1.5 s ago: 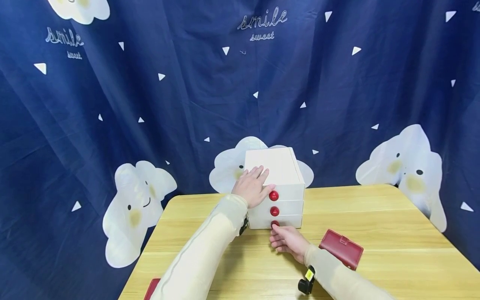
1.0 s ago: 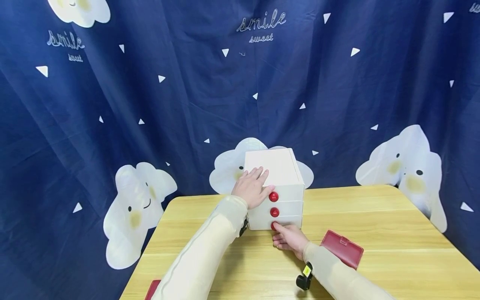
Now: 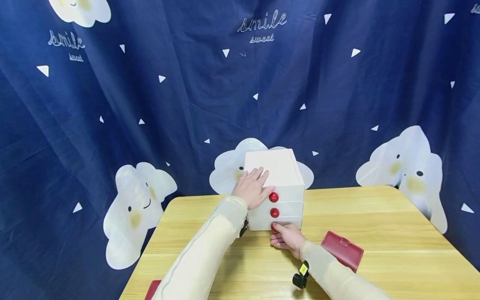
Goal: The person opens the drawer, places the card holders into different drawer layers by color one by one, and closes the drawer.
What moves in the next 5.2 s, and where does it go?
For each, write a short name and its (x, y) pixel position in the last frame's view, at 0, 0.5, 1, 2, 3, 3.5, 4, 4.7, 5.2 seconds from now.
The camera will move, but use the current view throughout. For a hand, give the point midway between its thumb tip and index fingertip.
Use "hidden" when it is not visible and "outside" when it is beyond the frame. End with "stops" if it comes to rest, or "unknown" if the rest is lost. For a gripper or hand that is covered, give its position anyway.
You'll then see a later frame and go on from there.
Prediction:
white drawer with red knob: (275, 224) (274, 224) (275, 225) (276, 230) (277, 240) stops
right hand: (271, 228) (271, 228) (271, 228) (271, 241) (272, 262) (273, 266) (286, 273) (341, 239) (352, 239)

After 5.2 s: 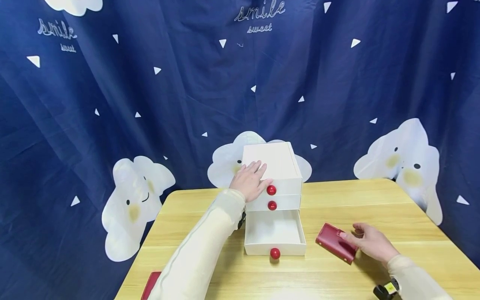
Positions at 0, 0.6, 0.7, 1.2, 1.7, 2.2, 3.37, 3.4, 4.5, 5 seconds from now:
red leather card holder: (337, 243) (337, 243) (337, 244) (337, 246) (334, 239) (324, 226) (271, 224) (271, 224) (258, 223) (257, 223)
right hand: (348, 231) (343, 242) (342, 243) (344, 247) (341, 241) (330, 229) (275, 226) (275, 226) (264, 227) (266, 225)

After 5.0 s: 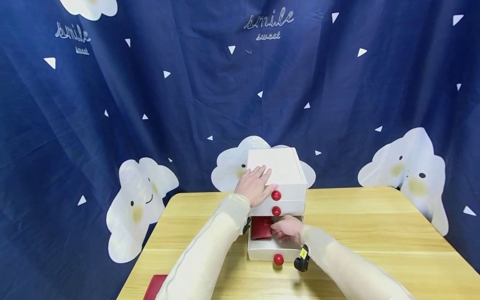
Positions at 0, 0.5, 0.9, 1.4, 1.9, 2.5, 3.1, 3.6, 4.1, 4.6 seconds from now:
right hand: (270, 230) (283, 213) (295, 184) (284, 172) (278, 172) stops

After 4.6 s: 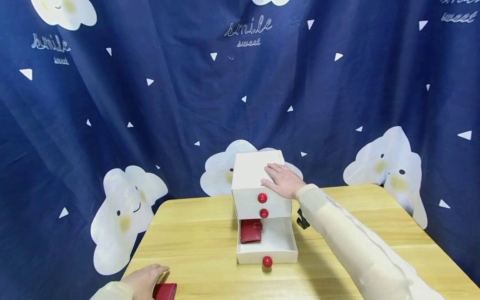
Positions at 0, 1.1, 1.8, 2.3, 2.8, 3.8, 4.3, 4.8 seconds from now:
red leather card holder: (163, 292) (189, 273) (210, 260) (208, 263) (208, 263) (212, 265) (211, 267) (217, 250)
left hand: (165, 290) (192, 279) (212, 263) (203, 265) (205, 264) (211, 260) (207, 261) (212, 244)

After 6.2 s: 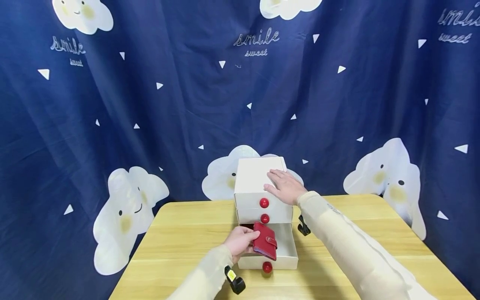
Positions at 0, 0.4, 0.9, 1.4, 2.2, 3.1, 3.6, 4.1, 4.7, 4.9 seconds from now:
red leather card holder: (264, 241) (270, 240) (276, 239) (280, 238) (281, 240) (279, 236) stops
left hand: (259, 235) (266, 235) (271, 238) (273, 239) (270, 239) (262, 242) (260, 261) (264, 275) (269, 275) (270, 273)

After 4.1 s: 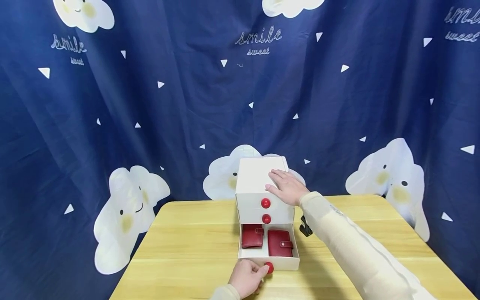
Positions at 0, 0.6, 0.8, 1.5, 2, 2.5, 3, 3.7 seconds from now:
white drawer with red knob: (269, 249) (268, 249) (269, 248) (269, 243) (268, 237) (267, 231) stops
left hand: (265, 276) (270, 277) (271, 275) (271, 265) (269, 252) (268, 242) (268, 239) (262, 243)

